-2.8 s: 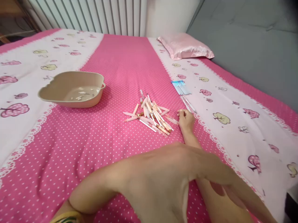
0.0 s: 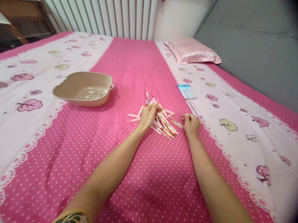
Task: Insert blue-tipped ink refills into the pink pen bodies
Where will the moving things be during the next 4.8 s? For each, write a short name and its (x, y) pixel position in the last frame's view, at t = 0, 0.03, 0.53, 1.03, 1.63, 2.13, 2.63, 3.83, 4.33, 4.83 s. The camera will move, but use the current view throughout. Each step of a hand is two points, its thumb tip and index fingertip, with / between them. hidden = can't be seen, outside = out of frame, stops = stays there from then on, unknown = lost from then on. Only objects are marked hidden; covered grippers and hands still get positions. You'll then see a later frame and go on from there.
translucent pink pen grip section: (133, 116) (133, 116) (133, 116) (133, 116) (135, 116) hidden hidden hidden (140, 116) (143, 100)
white ink refill: hidden hidden hidden hidden hidden hidden hidden (162, 110) (164, 105) (157, 105)
pink pen body piece: (135, 120) (135, 120) (135, 120) (135, 120) (135, 120) (141, 119) hidden (139, 123) stops
left hand: (157, 101)/(162, 111) (156, 100)/(162, 111) (147, 95)/(163, 108) (141, 92)/(141, 96) (145, 118)/(136, 118) (147, 118)/(139, 118) (145, 118)/(144, 115) (144, 120)/(143, 115) (143, 110)/(141, 110) (144, 96)/(139, 95)
right hand: (187, 114)/(183, 116) (187, 114)/(183, 116) (187, 114)/(183, 116) (187, 114)/(183, 115) (185, 113)/(181, 115) (167, 116)/(172, 109) (163, 116)/(166, 111) (162, 116)/(163, 108) (164, 107)/(164, 99) (164, 102)/(164, 97)

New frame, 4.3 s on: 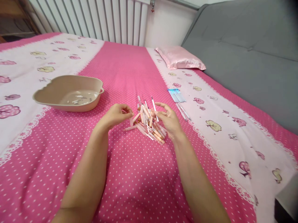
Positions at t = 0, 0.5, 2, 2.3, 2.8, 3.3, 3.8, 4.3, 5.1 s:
translucent pink pen grip section: (131, 121) (134, 106) (158, 117) (158, 116) (156, 117) (154, 113) (136, 101) (127, 100) (136, 109)
white ink refill: (155, 110) (148, 110) (185, 95) (183, 96) (171, 100) (156, 105) (134, 92) (125, 92) (137, 103)
left hand: (135, 115)/(133, 115) (134, 102)/(130, 101) (156, 121)/(161, 121) (156, 121)/(161, 121) (157, 121)/(161, 121) (155, 118)/(158, 118) (138, 102)/(139, 100) (130, 102)/(130, 100) (139, 113)/(139, 114)
right hand: (154, 112)/(155, 104) (154, 107)/(154, 103) (194, 93)/(211, 71) (192, 94)/(205, 73) (178, 96)/(185, 81) (159, 103)/(156, 91) (153, 120)/(150, 114) (144, 124)/(142, 118) (144, 123)/(142, 115)

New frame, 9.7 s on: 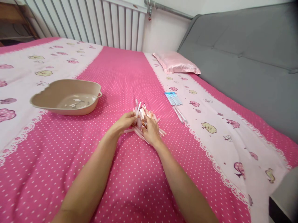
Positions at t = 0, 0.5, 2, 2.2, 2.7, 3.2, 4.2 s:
translucent pink pen grip section: (137, 115) (137, 114) (138, 111) (140, 112) (149, 118) (151, 123) (151, 123)
white ink refill: (138, 110) (138, 109) (138, 106) (141, 106) (151, 112) (155, 117) (154, 116)
translucent pink pen barrel: hidden hidden hidden hidden (167, 103) (172, 100) (160, 105)
left hand: (138, 120)/(140, 121) (139, 119)/(140, 120) (141, 116)/(141, 116) (143, 117)/(144, 117) (152, 121)/(153, 121) (153, 128)/(156, 127) (152, 127)/(155, 127)
right hand: (143, 127)/(143, 116) (143, 128)/(139, 119) (145, 122)/(140, 115) (146, 119)/(144, 116) (166, 100)/(166, 100) (172, 98)/(172, 99) (160, 104)/(159, 101)

